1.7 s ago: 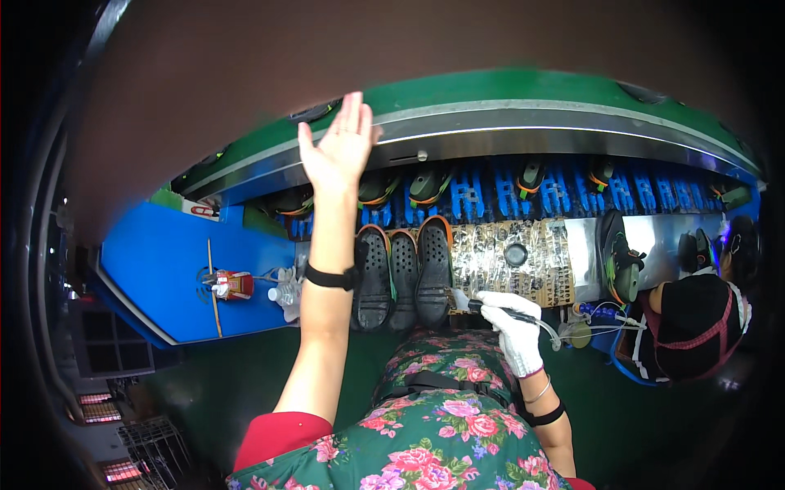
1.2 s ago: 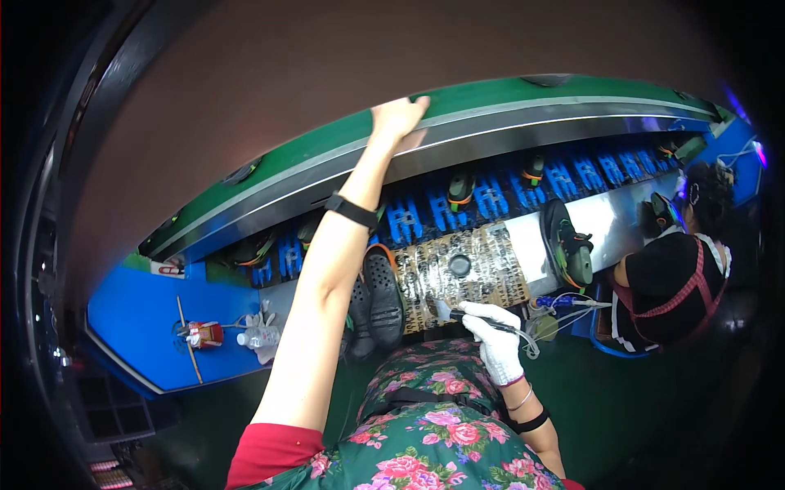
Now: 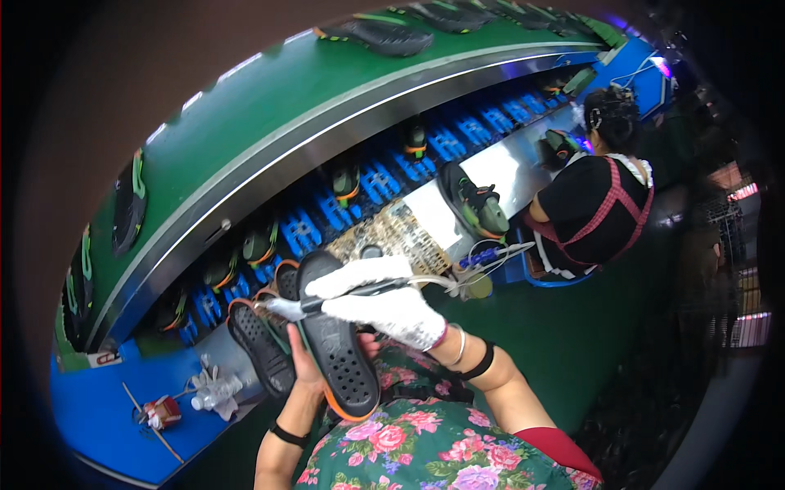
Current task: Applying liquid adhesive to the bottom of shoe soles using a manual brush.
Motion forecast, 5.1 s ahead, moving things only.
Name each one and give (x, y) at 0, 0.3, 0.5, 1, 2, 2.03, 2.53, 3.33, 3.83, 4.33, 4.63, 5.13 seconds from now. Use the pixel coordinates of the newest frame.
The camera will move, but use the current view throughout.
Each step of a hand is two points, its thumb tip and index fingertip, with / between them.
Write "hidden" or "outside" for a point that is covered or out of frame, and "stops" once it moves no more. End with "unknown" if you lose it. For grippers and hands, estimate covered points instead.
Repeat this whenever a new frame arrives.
black shoe sole with orange and green trim: (335, 337) (325, 307) (325, 298) (328, 302) (305, 293) (304, 290) (294, 293) (279, 291) (271, 286) (268, 276) (263, 272) (260, 266)
glue brush with feed tube: (337, 295) (351, 281) (335, 268) (327, 269) (328, 319) (329, 315) (323, 316) (338, 350) (349, 342) stops
left hand: (282, 326)/(355, 317) (272, 300)/(344, 285) (267, 304)/(320, 272) (268, 313)/(317, 275) (278, 312)/(330, 284) (272, 312)/(322, 283) (252, 309)/(312, 274) (231, 306)/(302, 272) (237, 297)/(302, 275) (240, 293)/(303, 277) (242, 289)/(300, 273) (235, 280)/(291, 264)
right hand: (334, 307)/(322, 287) (341, 290)/(333, 268) (337, 283)/(320, 262) (330, 288)/(320, 275) (335, 337)/(313, 321) (335, 334)/(314, 317) (337, 341)/(315, 332) (345, 365)/(331, 357) (350, 355)/(343, 346) stops

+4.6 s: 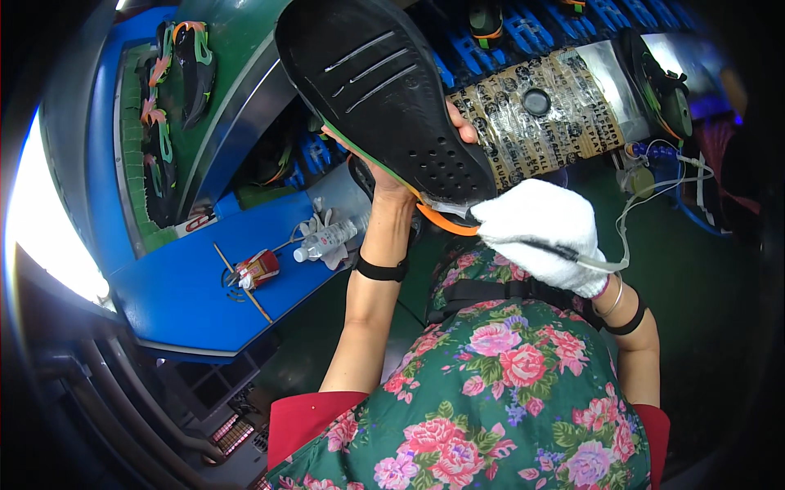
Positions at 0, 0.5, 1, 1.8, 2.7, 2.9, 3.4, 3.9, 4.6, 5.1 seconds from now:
black shoe sole with orange and green trim: (386, 107) (381, 99) (389, 97) (390, 104) (461, 120) (467, 122) (516, 157) (484, 142) (467, 155) (480, 138)
glue brush with feed tube: (503, 229) (504, 227) (504, 226) (510, 223) (504, 258) (502, 263) (496, 241) (514, 241) (546, 190) (518, 126)
left hand: (352, 131)/(443, 112) (342, 120)/(430, 97) (339, 119)/(432, 93) (353, 117)/(442, 101) (359, 91)/(493, 90) (375, 87)/(497, 98) (455, 96)/(509, 127) (423, 92)/(503, 116) (400, 143)/(471, 128) (425, 150)/(497, 127)
right hand: (501, 238)/(493, 224) (500, 244)/(486, 227) (497, 247)/(484, 231) (510, 231)/(506, 217) (502, 271)/(490, 266) (503, 280)/(491, 272) (505, 269)/(482, 265) (517, 263)/(511, 251) (537, 201)/(532, 188) (528, 164)/(502, 140)

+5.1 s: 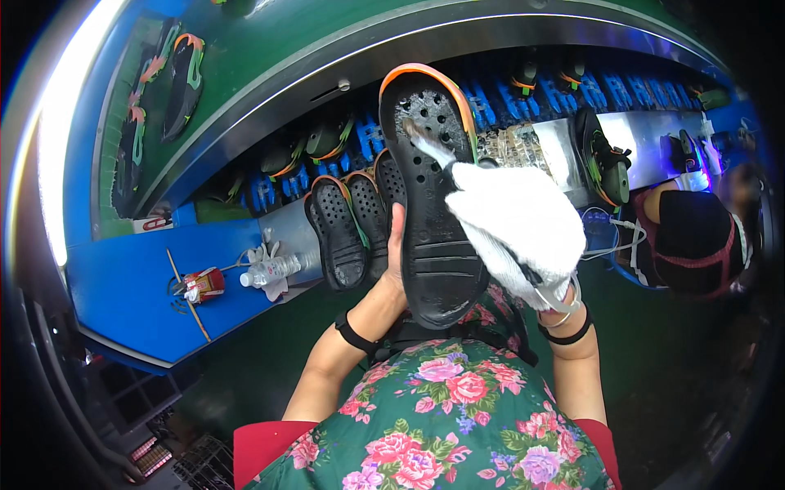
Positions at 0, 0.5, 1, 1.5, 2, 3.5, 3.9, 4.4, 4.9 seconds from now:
black shoe sole with orange and green trim: (434, 196) (431, 196) (412, 177) (394, 163) (379, 153) (387, 161) (425, 166) (445, 170) (417, 150)
glue brush with feed tube: (472, 190) (467, 194) (443, 220) (456, 214) (434, 240) (428, 277) (431, 275) (419, 302) (446, 282)
left hand: (384, 200)/(450, 188) (386, 208)/(451, 195) (377, 191)/(437, 174) (354, 173)/(422, 136) (338, 167)/(429, 129) (321, 158)/(433, 142) (366, 148)/(437, 152) (378, 169)/(421, 162) (359, 158)/(428, 159)
right hand: (475, 220)/(459, 199) (474, 239)/(456, 196) (446, 247)/(433, 228) (451, 227)/(449, 217) (434, 260)/(419, 250) (424, 295)/(408, 286) (434, 300)/(414, 291) (430, 319)/(410, 313) (432, 293)/(432, 283)

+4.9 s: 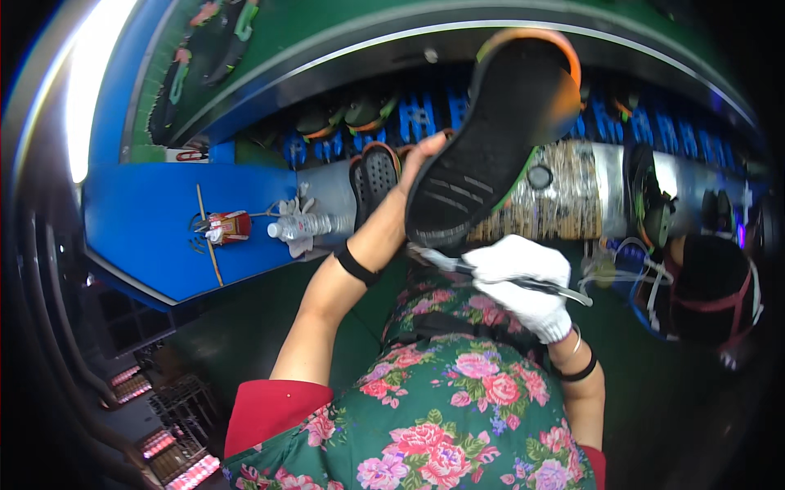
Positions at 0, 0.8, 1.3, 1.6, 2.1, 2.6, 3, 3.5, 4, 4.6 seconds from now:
black shoe sole with orange and green trim: (493, 137) (304, 67) hidden hidden hidden outside stops
black shoe sole with orange and green trim: hidden hidden hidden hidden (411, 50) (481, 248) (494, 245) (519, 225) (501, 223) (469, 212)
glue brush with feed tube: (497, 276) (549, 214) (551, 226) (569, 233) (619, 218) (558, 211) (569, 217) (582, 186) (529, 224) (525, 223)
left hand: (431, 131)/(496, 150) (215, 74)/(339, 5) outside outside (274, 63)/(271, 37) (465, 132)/(488, 154) (438, 194)/(531, 220) (448, 184)/(546, 193) (438, 195)/(513, 191) (417, 185)/(478, 170)
right hand: (480, 284)/(483, 274) (547, 222)/(550, 208) (546, 231)/(550, 214) (560, 235)/(563, 218) (620, 226)/(622, 205) (554, 225)/(558, 205) (560, 227)/(564, 205) (560, 219)/(563, 185) (520, 246)/(510, 218) (518, 249)/(518, 227)

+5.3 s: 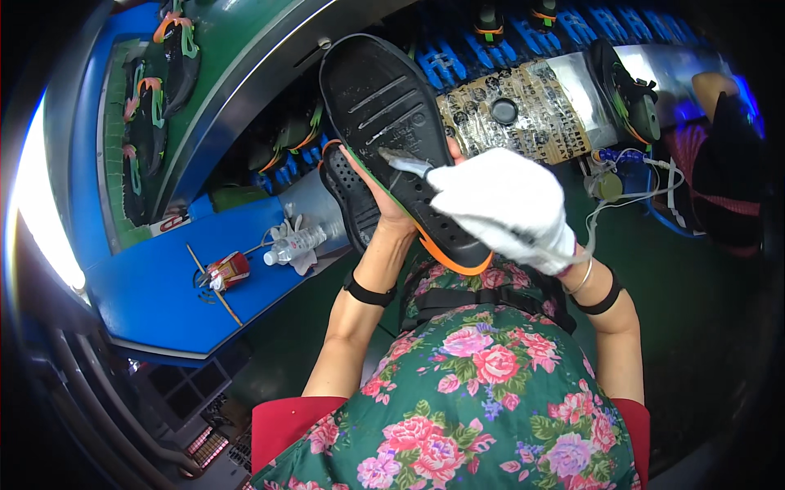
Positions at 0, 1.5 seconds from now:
black shoe sole with orange and green trim: (400, 149) (340, 122)
glue brush with feed tube: (454, 186) (464, 223)
left hand: (329, 155)/(433, 124) (289, 139)/(392, 111)
right hand: (465, 216)/(440, 200) (467, 240)/(451, 224)

